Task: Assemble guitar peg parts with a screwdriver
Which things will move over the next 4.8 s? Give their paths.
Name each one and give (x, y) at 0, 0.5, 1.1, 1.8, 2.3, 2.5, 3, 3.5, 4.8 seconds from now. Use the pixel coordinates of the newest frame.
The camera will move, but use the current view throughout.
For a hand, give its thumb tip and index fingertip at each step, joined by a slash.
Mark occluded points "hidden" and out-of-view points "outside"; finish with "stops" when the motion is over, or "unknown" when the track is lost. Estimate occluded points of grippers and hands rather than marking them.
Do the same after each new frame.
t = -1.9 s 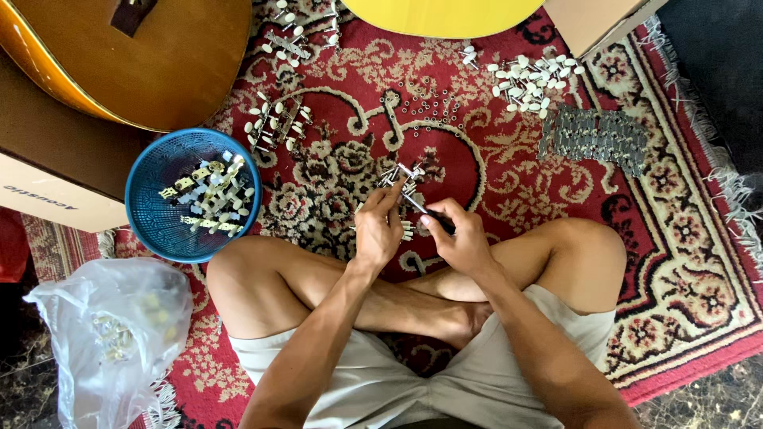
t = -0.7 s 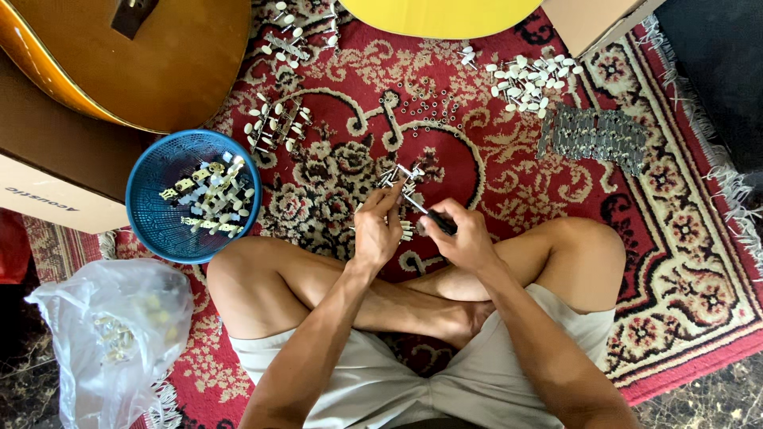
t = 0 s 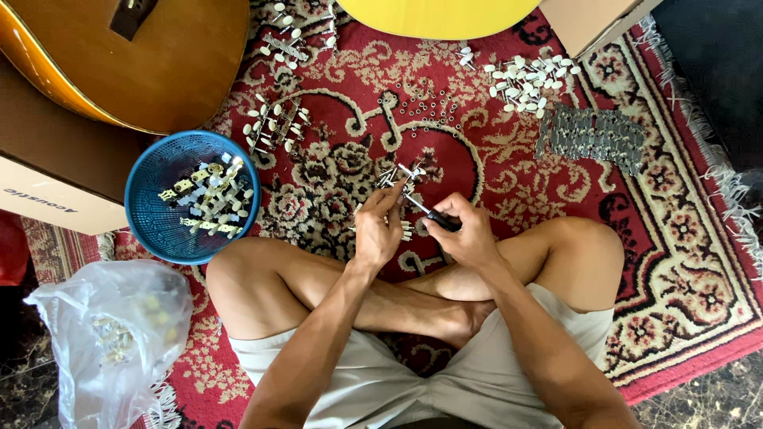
right hand: (424, 221)/(433, 211) (424, 223)/(433, 211) (428, 221)/(432, 212) (430, 222)/(433, 213) (427, 222)/(433, 208) (429, 218)/(435, 215) (431, 217)/(433, 213) (433, 214)/(429, 203) (426, 222)/(407, 206)

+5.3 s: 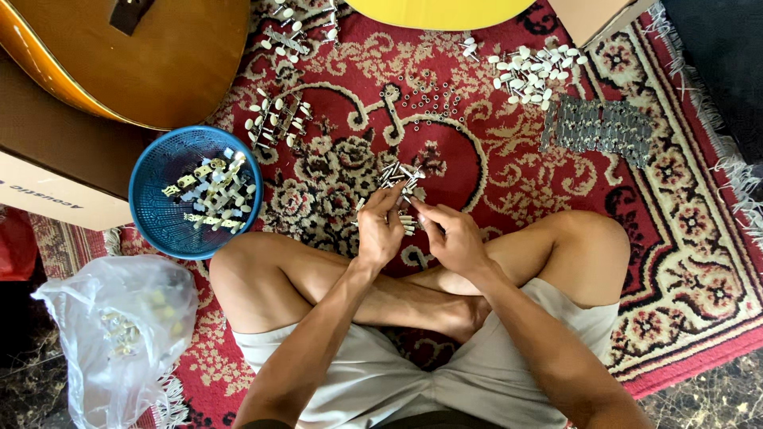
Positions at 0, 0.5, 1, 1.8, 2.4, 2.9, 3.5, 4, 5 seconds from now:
black-handled screwdriver: (430, 220) (431, 220) (431, 219) (434, 214) (432, 211) (434, 217) (435, 213) (436, 215) (434, 204)
right hand: (422, 216)/(406, 202) (421, 215)/(406, 199) (427, 214)/(417, 197) (424, 219)/(427, 204) (421, 219)/(423, 197) (429, 205)/(423, 217) (427, 213)/(423, 221) (424, 212)/(420, 220) (423, 207)/(428, 196)

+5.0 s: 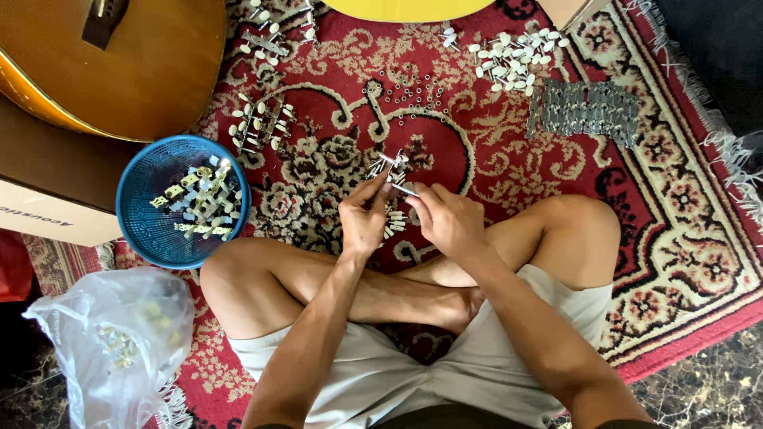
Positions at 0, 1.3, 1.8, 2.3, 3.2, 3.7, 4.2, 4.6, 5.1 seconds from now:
black-handled screwdriver: (420, 197) (465, 172) (460, 178) (453, 181) (461, 183) stops
metal guitar tuner plate with pegs: (386, 178) (361, 165) (331, 162) (351, 163) (356, 168) (357, 165) (378, 162) (395, 171) (399, 170)
tuning peg with white button: hidden hidden hidden hidden hidden (486, 99) (418, 166) (413, 194) (413, 189)
left hand: (389, 186)/(388, 169) (359, 178)/(363, 169) (333, 174)/(336, 168) (354, 177)/(357, 172) (360, 179)/(360, 175) (364, 181)/(361, 171) (390, 189)/(377, 163) (405, 202)/(394, 167) (404, 200)/(397, 170)
right hand: (409, 201)/(415, 189) (461, 179)/(463, 164) (457, 184)/(465, 167) (439, 181)/(439, 176) (490, 112)/(482, 111) (475, 110)/(483, 106) (432, 176)/(423, 165) (409, 196)/(406, 189) (411, 190)/(405, 182)

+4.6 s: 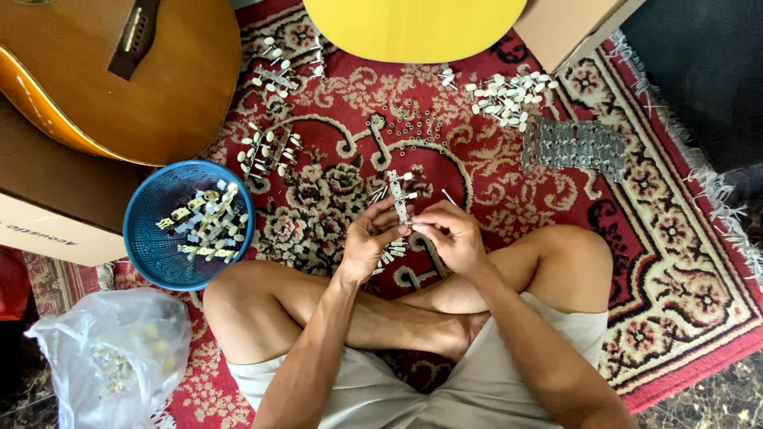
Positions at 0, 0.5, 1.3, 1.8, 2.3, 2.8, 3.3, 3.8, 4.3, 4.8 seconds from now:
metal guitar tuner plate with pegs: (398, 200) (402, 200) (407, 205) (399, 206) (401, 232) (402, 221) (393, 224) (395, 226) (389, 214) (402, 208)
left hand: (408, 230)/(397, 196) (406, 228)/(400, 199) (410, 234)/(408, 209) (401, 225)/(398, 207) (401, 236)/(403, 237) (398, 221)/(398, 226) (397, 222)/(400, 221) (404, 231)/(402, 222) (396, 226)/(399, 209) (398, 227)/(403, 203)
right hand: (411, 225)/(409, 218) (414, 219)/(408, 211) (425, 236)/(416, 237) (405, 224)/(405, 221) (410, 238)/(409, 235) (409, 232)/(404, 229) (402, 238)/(403, 234) (405, 244)/(410, 243) (402, 237)/(404, 229) (414, 227)/(412, 224)

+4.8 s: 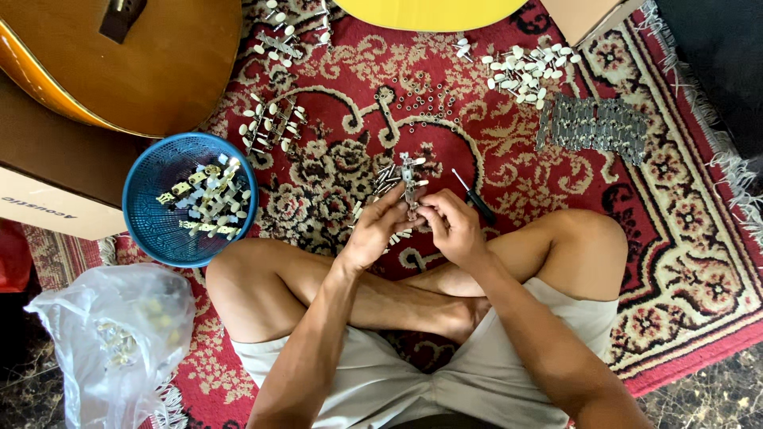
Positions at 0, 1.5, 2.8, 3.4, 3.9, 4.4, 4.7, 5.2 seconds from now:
metal guitar tuner plate with pegs: (409, 186) (409, 184) (335, 172) (371, 176) (396, 186) stops
tuning peg with white button: (421, 205) (419, 212) (355, 184) (392, 185) (412, 195) stops
small metal tuner post: hidden hidden (400, 177) (405, 184) (407, 206) stops
left hand: (404, 206)/(410, 181) (408, 213)/(412, 183) (342, 184)/(338, 178) (378, 183)/(374, 179) (398, 194)/(395, 186) (400, 194)/(398, 186) (397, 193)/(395, 189) (395, 192)/(389, 189)
right hand: (421, 206)/(420, 203) (425, 213)/(422, 210) (406, 186)/(405, 180) (408, 188)/(404, 183) (414, 207)/(414, 202) (414, 209)/(416, 207) (408, 210)/(410, 205) (417, 204)/(416, 196)

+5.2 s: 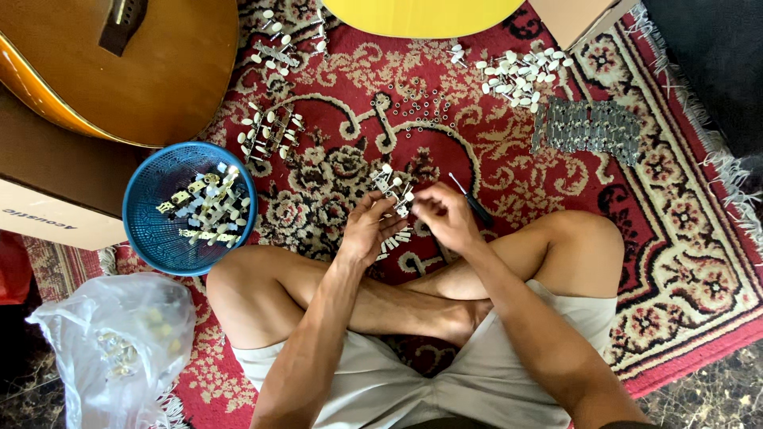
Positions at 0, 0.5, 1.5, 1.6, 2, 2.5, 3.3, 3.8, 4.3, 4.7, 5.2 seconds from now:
metal guitar tuner plate with pegs: (391, 194) (371, 186) (368, 184) (369, 184) (371, 184) (374, 184) (386, 181) (389, 182) stops
tuning peg with white button: (407, 199) (392, 192) (388, 190) (390, 191) (392, 189) (395, 193) (407, 193) (411, 194) (413, 195) stops
left hand: (393, 198)/(388, 195) (377, 193)/(370, 192) (374, 189)/(367, 186) (376, 191)/(370, 187) (378, 191)/(372, 187) (380, 192)/(374, 187) (395, 194)/(388, 189) (397, 194)/(392, 188) (402, 195)/(396, 189) stops
right hand: (416, 209)/(415, 202) (421, 146)/(425, 136) (409, 145)/(413, 137) (409, 144)/(412, 138) (422, 181)/(423, 174) (440, 208)/(441, 201) (403, 208)/(405, 199) (404, 205)/(406, 202) (405, 206)/(409, 204) stops

